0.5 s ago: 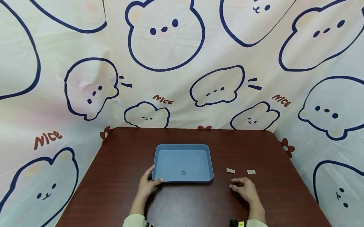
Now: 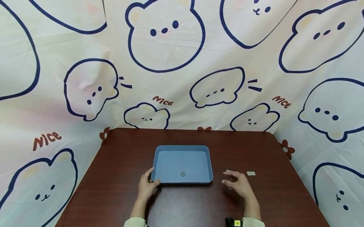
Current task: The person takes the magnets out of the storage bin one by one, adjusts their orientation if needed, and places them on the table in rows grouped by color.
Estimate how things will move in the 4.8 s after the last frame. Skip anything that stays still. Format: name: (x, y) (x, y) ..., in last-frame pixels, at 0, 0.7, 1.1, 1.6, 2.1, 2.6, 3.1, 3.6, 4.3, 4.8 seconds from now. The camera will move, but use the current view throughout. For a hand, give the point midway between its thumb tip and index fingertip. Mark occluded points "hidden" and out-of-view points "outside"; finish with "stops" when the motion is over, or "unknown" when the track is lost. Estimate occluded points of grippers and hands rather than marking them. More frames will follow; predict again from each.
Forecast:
round gray magnet: (183, 174) (183, 174) (183, 174) (183, 174) (183, 174) (183, 174) (183, 175) (185, 176) (191, 173) (194, 175)
right hand: (219, 178) (200, 170) (192, 168) (184, 168) (180, 173) (180, 175) (179, 175) (182, 176) (187, 174) (191, 176)

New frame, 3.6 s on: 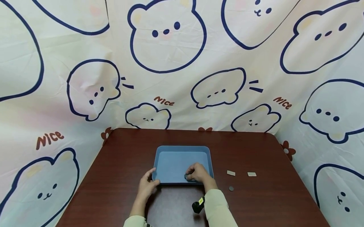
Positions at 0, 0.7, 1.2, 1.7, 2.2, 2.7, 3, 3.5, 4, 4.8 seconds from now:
round gray magnet: (186, 176) (192, 173) (195, 176) (206, 178) (221, 180) (234, 182) (239, 184) (248, 188) (252, 188) (255, 188)
right hand: (182, 177) (188, 174) (191, 176) (203, 179) (219, 180) (231, 183) (236, 186) (245, 189) (249, 189) (252, 189)

